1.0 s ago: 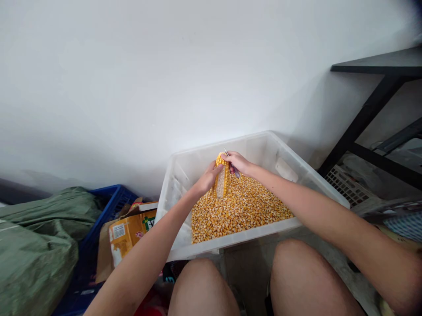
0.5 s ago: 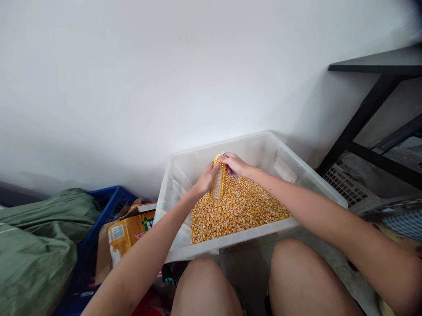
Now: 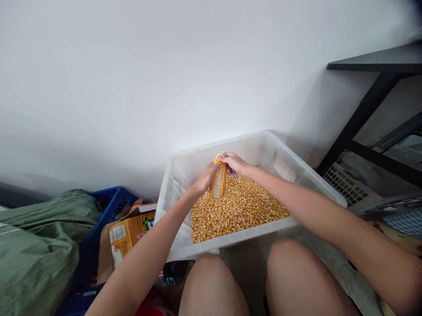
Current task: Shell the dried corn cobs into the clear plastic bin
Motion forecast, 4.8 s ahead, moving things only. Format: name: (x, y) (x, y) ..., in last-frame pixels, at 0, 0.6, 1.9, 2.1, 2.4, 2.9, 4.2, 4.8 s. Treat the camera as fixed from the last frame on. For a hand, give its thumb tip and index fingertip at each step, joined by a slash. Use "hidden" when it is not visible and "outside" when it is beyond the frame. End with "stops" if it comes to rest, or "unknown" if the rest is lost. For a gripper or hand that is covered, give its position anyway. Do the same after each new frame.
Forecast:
left hand: (220, 163)/(225, 166) (220, 168)/(219, 167) (215, 174)/(215, 175) (215, 173)/(214, 173) (208, 166)/(207, 170) (220, 164)/(223, 170) (220, 166)/(222, 170) (221, 168)/(222, 172)

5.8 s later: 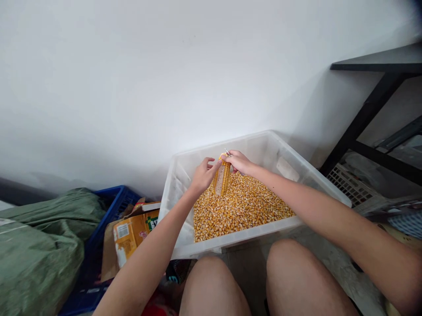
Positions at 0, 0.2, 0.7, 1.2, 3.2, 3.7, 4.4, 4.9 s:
small metal shelling tool: (231, 158) (232, 165) (232, 164) (234, 165) (241, 178) (244, 202) hidden hidden
left hand: (220, 162)/(217, 162) (224, 163)/(226, 164) (222, 162)/(226, 165) (223, 164)/(227, 164) (218, 160)/(223, 170) (218, 163)/(217, 167) (226, 164)/(229, 163) (224, 163)/(229, 161)
right hand: (221, 157)/(223, 160) (220, 158)/(221, 163) (220, 159)/(222, 162) (221, 158)/(223, 162) (234, 173)/(235, 176) (235, 183)/(237, 184) (224, 163)/(223, 171) (224, 162)/(222, 170)

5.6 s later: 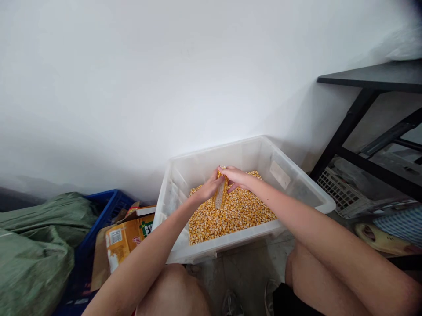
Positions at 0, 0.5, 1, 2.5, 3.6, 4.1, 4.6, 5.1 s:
partly shelled corn cob: (220, 189) (220, 184) (224, 177) (219, 187) (218, 192) (220, 187) (220, 180) (223, 179)
left hand: (226, 175)/(227, 169) (224, 176)/(224, 167) (221, 193)/(227, 170) (223, 172)/(225, 175) (223, 174)/(226, 179) (227, 178)/(227, 174) (231, 176)/(224, 167) (231, 183)/(222, 167)
right hand: (217, 168)/(218, 174) (220, 164)/(222, 167) (227, 158)/(227, 163) (221, 166)/(220, 172) (219, 171)/(217, 176) (221, 166)/(220, 172) (218, 159)/(217, 164) (224, 163)/(223, 163)

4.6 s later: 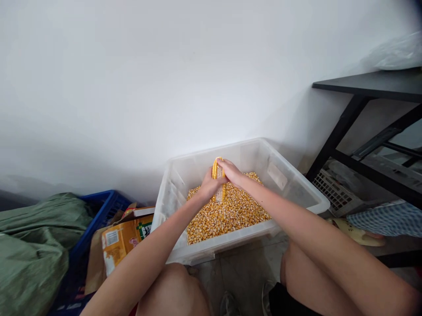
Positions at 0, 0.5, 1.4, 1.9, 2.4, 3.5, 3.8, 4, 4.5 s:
left hand: (230, 177)/(223, 168) (230, 184)/(221, 167) (230, 185)/(222, 168) (229, 185)/(223, 168) (231, 188)/(225, 172) (228, 182)/(219, 172) stops
right hand: (217, 160)/(216, 164) (223, 163)/(222, 164) (225, 163)/(227, 163) (226, 165)/(228, 163) (225, 168)/(228, 166) (218, 167)/(216, 165) (219, 167)/(221, 167) (220, 169)/(219, 167) (221, 169)/(223, 171)

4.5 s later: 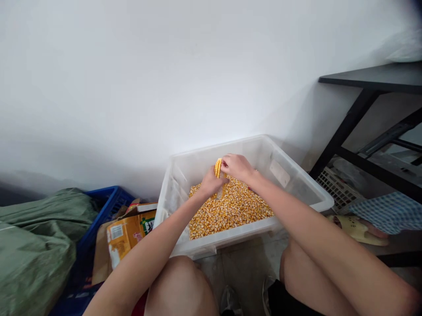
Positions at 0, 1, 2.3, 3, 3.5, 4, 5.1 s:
partly shelled corn cob: (220, 177) (218, 181) (219, 185) stops
left hand: (228, 180)/(221, 169) (225, 168)/(227, 168) unknown

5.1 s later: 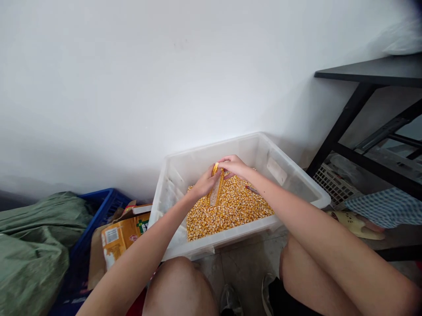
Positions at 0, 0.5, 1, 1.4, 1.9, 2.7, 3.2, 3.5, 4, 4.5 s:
partly shelled corn cob: (215, 185) (216, 185) (214, 183) (216, 173) (214, 172) (210, 179) (213, 185) stops
left hand: (222, 169)/(224, 162) (222, 171)/(220, 166) (220, 171)/(212, 163) (222, 171)/(213, 160) (219, 172)/(211, 160) (212, 164)/(213, 161) (219, 168)/(223, 168) (215, 168)/(225, 171) (222, 168)/(226, 172) unknown
right hand: (217, 167)/(217, 165) (219, 169)/(217, 164) (217, 167)/(218, 167) (216, 163)/(219, 166) (217, 167)/(219, 166) (223, 160)/(224, 167) (219, 161)/(218, 166) (218, 164)/(216, 168) stops

